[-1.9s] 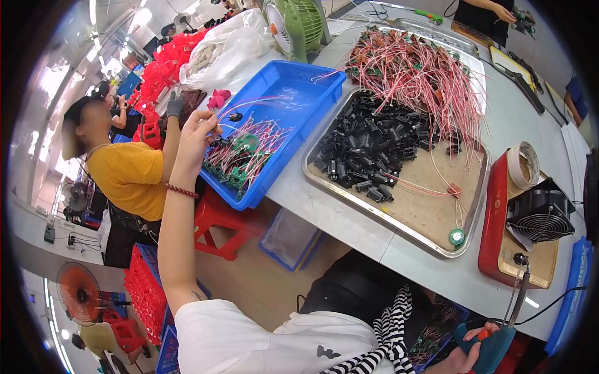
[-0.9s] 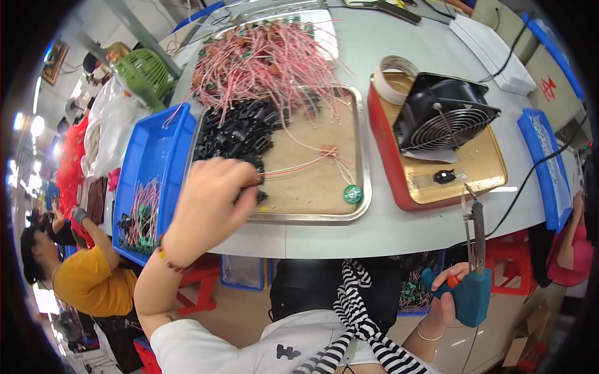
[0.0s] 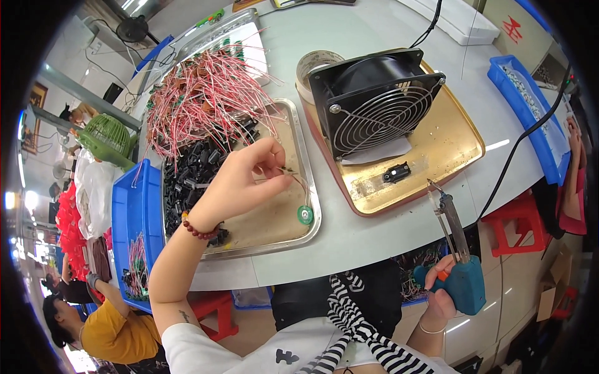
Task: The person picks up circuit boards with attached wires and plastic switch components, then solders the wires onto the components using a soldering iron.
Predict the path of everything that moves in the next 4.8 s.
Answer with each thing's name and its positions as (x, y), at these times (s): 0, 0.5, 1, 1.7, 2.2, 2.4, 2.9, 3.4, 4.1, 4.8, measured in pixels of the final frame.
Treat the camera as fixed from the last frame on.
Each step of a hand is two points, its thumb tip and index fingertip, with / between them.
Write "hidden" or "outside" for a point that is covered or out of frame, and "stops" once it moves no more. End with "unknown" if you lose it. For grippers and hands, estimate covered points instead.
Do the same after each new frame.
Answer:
small circuit board with wires and green disc: (277, 171) (320, 188) (325, 194) (363, 186) (363, 182) (362, 181) (360, 179) (359, 178) hidden hidden
left hand: (287, 181)/(271, 172) (325, 198)/(317, 184) (344, 202)/(341, 192) (372, 193)/(374, 183) (378, 190)/(378, 185) (380, 194)/(380, 192) (375, 190)/(389, 180) (374, 191)/(387, 179) (375, 179)/(379, 169) (376, 169)/(378, 165)
right hand: (438, 292)/(450, 263) (437, 294)/(447, 264) (441, 294)/(449, 261) (441, 294)/(454, 263) (437, 295)/(452, 262) (437, 296)/(452, 263) (439, 298)/(455, 268) (439, 298)/(454, 268) (435, 295)/(450, 262) (427, 281)/(443, 252)

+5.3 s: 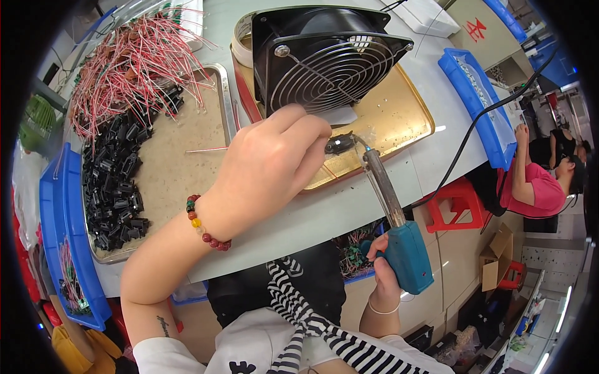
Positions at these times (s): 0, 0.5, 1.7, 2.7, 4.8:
teal soldering gun: (405, 243) (410, 240) (418, 243) (421, 245) (410, 244)
right hand: (379, 257)/(383, 238) (382, 259)/(396, 225) (388, 265)/(401, 226) (390, 267)/(402, 228) (383, 267)/(391, 232)

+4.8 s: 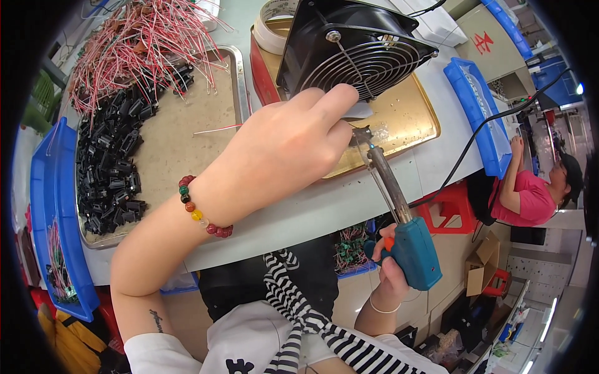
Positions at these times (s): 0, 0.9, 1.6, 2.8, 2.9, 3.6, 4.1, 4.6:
teal soldering gun: (413, 240) (423, 247) (425, 254) (419, 245) (418, 242) (423, 251) (427, 255) (423, 249)
black plastic switch: (360, 135) (360, 135) (343, 122) (42, 239) (51, 278) hidden hidden hidden
left hand: (319, 141)/(321, 134) (325, 140)/(325, 133) (290, 159)/(272, 147) (41, 273)/(47, 274) (57, 286)/(60, 290) (81, 213)/(73, 207) (200, 84)/(183, 72) (191, 104)/(182, 80)
right hand: (386, 261)/(394, 228) (392, 265)/(404, 228) (396, 270)/(408, 236) (390, 257)/(407, 221) (390, 254)/(408, 219) (386, 261)/(407, 229) (398, 268)/(410, 239) (394, 265)/(406, 233)

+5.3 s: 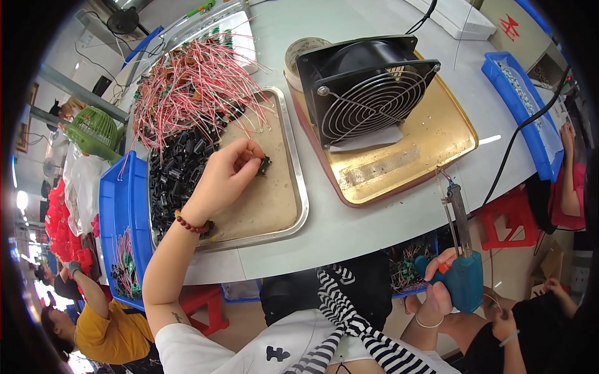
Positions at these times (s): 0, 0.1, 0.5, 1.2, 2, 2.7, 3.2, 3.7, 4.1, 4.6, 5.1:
teal soldering gun: (465, 271) (465, 270) (458, 270) (451, 281) (475, 285) (479, 283) (476, 277) (477, 280) (477, 282) (474, 275) (473, 274)
black plastic switch: (263, 165) (259, 166) (262, 169) (350, 173) (353, 173) (356, 174) (349, 173) (355, 174) stops
black plastic switch: hidden hidden hidden hidden hidden hidden hidden hidden hidden (205, 172) (241, 187)
left hand: (253, 163)/(255, 157) (250, 162)/(253, 157) (260, 176)/(254, 167) (344, 182)/(335, 172) (346, 180)/(336, 170) (346, 180)/(338, 169) (341, 181)/(328, 173) (351, 182)/(335, 174) (338, 183)/(327, 172) (210, 177)/(201, 166) (244, 194)/(241, 184)
right hand: (438, 285)/(448, 256) (436, 284)/(449, 255) (427, 284)/(438, 255) (422, 291)/(428, 267) (445, 297)/(462, 263) (450, 292)/(468, 264) (447, 290)/(465, 260) (446, 291)/(466, 263) (449, 293)/(469, 266) (446, 285)/(463, 258) (446, 286)/(463, 258)

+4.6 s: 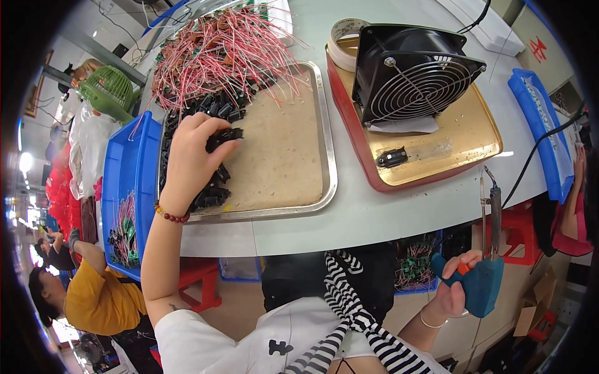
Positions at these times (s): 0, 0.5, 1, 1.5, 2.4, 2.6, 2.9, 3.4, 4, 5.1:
black plastic switch: (227, 137) (265, 157) (429, 155) (424, 151) stops
black plastic switch: hidden hidden hidden hidden (218, 174) (218, 174) (218, 174) (218, 174) (227, 185) (243, 175)
left hand: (232, 143)/(224, 130) (266, 165)/(265, 153) (404, 166)/(411, 151) (383, 152)/(398, 140) (142, 215)/(136, 204) (122, 235)/(116, 232) (137, 187)/(136, 184) (131, 250)/(124, 243) (222, 188)/(213, 180) (246, 8)/(248, 8)
right hand: (456, 284)/(475, 259) (456, 284)/(474, 259) (452, 286)/(470, 261) (455, 289)/(468, 261) (462, 283)/(479, 258) (460, 281)/(478, 253) (455, 284)/(472, 255) (464, 282)/(486, 250) (457, 291)/(477, 263) (461, 282)/(488, 258)

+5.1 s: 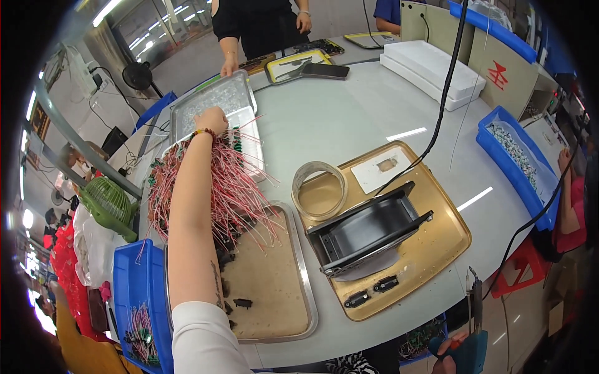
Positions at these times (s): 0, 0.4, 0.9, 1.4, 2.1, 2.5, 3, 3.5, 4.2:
teal soldering gun: (472, 346) (470, 342) (470, 346) (467, 346) (462, 356) (461, 353) (459, 352) (460, 350) (464, 351)
small circuit board with wires and green disc: hidden hidden (176, 77) (253, 294) (244, 302) (242, 305) (247, 302) (252, 299) (240, 322)
left hand: (222, 124)/(224, 124) (224, 130)/(225, 129) (167, 68)/(169, 68) (273, 295)/(271, 288) (263, 312)/(259, 296) (248, 312)/(241, 305) (249, 310)/(250, 305) (254, 304)/(254, 301) (273, 328)/(262, 327)
right hand: (445, 359)/(471, 330) (445, 354)/(471, 326) (445, 356)/(467, 331) (442, 363)/(457, 337) (437, 370)/(451, 347) (435, 368)/(449, 344) (434, 367)/(447, 343) (434, 366)/(447, 342) (439, 367)/(453, 343)

